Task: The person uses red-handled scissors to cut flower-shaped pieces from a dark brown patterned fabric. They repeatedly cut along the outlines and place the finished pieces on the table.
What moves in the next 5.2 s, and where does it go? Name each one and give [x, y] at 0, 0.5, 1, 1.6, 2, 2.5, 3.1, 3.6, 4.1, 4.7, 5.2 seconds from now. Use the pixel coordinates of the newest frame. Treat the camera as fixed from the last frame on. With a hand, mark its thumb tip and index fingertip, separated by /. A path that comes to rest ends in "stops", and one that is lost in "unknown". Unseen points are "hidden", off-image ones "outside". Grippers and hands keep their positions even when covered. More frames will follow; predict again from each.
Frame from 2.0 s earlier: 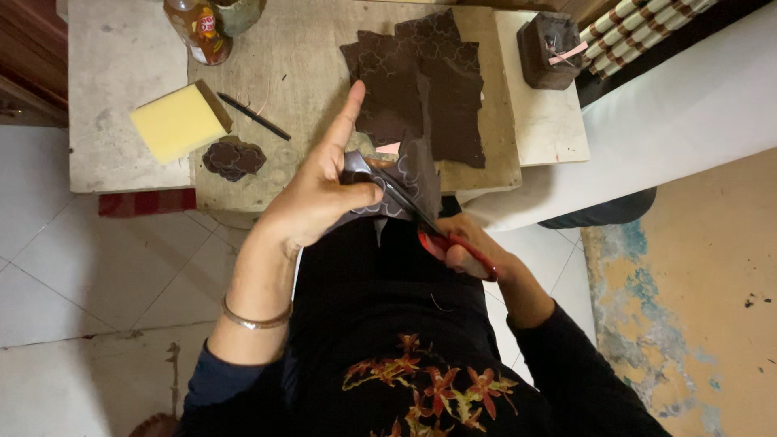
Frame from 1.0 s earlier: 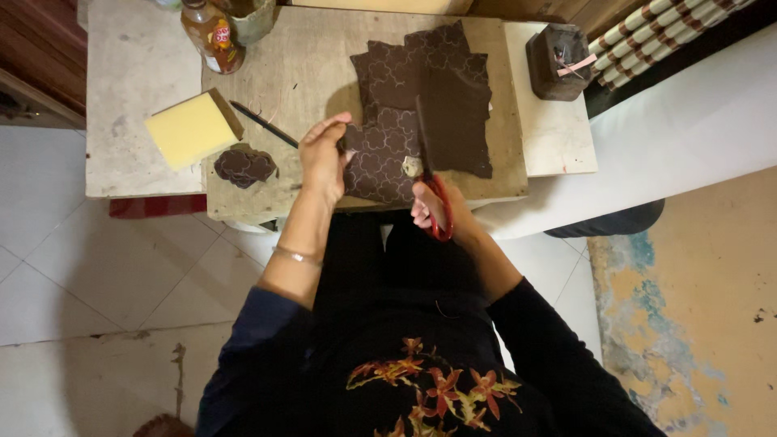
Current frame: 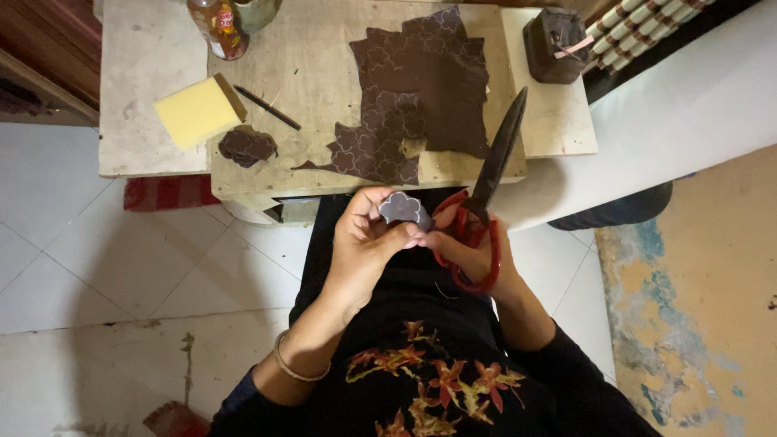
red-handled scissors: [478, 204] [483, 214] [488, 200] [435, 247] [427, 260] [425, 260] [428, 260] [436, 261] [439, 264] [439, 263] [428, 251]
small brown fabric flower piece: [403, 210] [407, 230] [409, 204] [387, 207] [393, 216] [392, 220] [391, 223] [386, 220] [384, 217] [380, 212] [368, 194]
left hand: [411, 226]/[401, 198] [423, 242]/[425, 234] [423, 212]/[425, 204] [391, 216]/[394, 195] [404, 224]/[398, 205] [403, 227]/[398, 213] [403, 230]/[395, 209] [399, 233]/[383, 198] [394, 229]/[377, 191] [388, 225]/[376, 194] [362, 199]/[359, 182]
right hand: [430, 239]/[439, 228] [441, 246]/[446, 235] [456, 234]/[453, 218] [436, 289]/[413, 264] [426, 300]/[407, 270] [440, 303]/[412, 278] [456, 302]/[427, 287] [465, 299]/[445, 290] [464, 295]/[446, 292] [447, 290]/[445, 293] [441, 275]/[415, 272]

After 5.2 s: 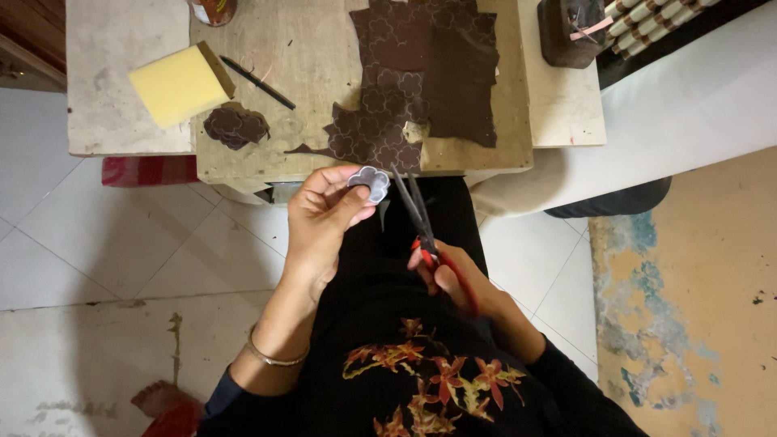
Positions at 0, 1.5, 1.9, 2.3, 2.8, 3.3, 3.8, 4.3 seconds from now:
red-handled scissors: [430, 246] [441, 231] [439, 235] [440, 237] [439, 260] [435, 271] [438, 270] [498, 208]
brown fabric sheet with flower outlines: [378, 125] [379, 126] [388, 126] [382, 139] [365, 122] [372, 147] [375, 157] [405, 176]
left hand: [362, 190]/[360, 172] [353, 136]/[316, 107] [364, 135]/[346, 115] [380, 166]/[368, 135] [376, 201]/[354, 161] [404, 226]/[381, 200] [406, 235]/[377, 201] [425, 244]/[389, 184]
right hand: [445, 274]/[414, 266] [447, 245]/[424, 248] [443, 250]/[422, 254] [445, 257]/[419, 251] [445, 308]/[428, 275] [446, 318]/[415, 276] [453, 315]/[415, 279] [465, 238]/[442, 225]

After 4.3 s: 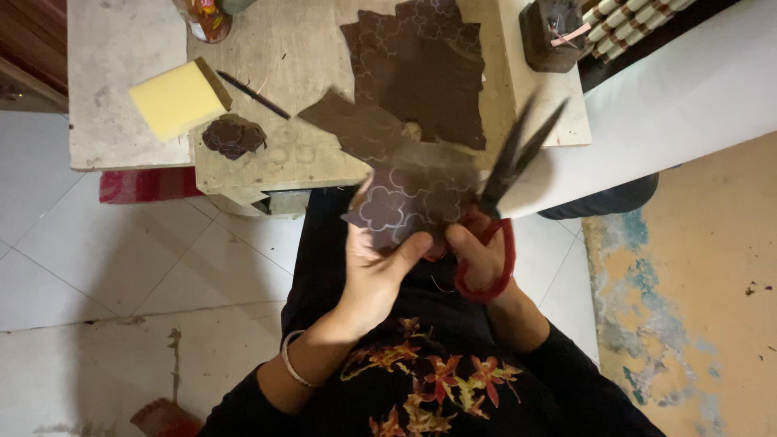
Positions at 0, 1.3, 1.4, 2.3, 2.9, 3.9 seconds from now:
red-handled scissors: [489, 204] [432, 261] [433, 261] [431, 255] [433, 251] [452, 257]
brown fabric sheet with flower outlines: [398, 176] [330, 158] [332, 159] [335, 162] [335, 163] [359, 159]
left hand: [420, 240]/[383, 184] [392, 213]/[384, 211] [395, 213]/[391, 210] [399, 220]/[392, 218] [400, 224]/[389, 215] [398, 228]/[396, 216]
right hand: [458, 234]/[436, 223] [443, 308]/[413, 272] [441, 307]/[413, 271] [452, 299]/[433, 282] [453, 299]/[438, 281] [473, 306]/[465, 278]

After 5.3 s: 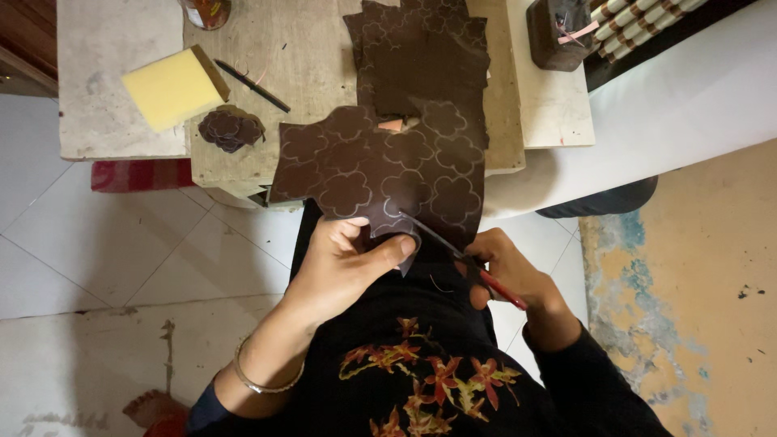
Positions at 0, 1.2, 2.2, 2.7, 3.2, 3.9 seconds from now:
red-handled scissors: [465, 259] [483, 261] [460, 246] [496, 283] [493, 295] [484, 302]
brown fabric sheet with flower outlines: [382, 170] [382, 167] [392, 172] [426, 181] [437, 198] [449, 206]
left hand: [408, 244]/[409, 232] [398, 237]/[400, 234] [397, 197]/[366, 193] [404, 239]/[408, 193] [402, 248]/[418, 200] [405, 251]/[424, 196]
right hand: [469, 294]/[475, 273] [487, 296]/[486, 267] [478, 287]/[476, 271] [495, 308]/[458, 253] [477, 310]/[449, 260] [465, 315]/[449, 291]

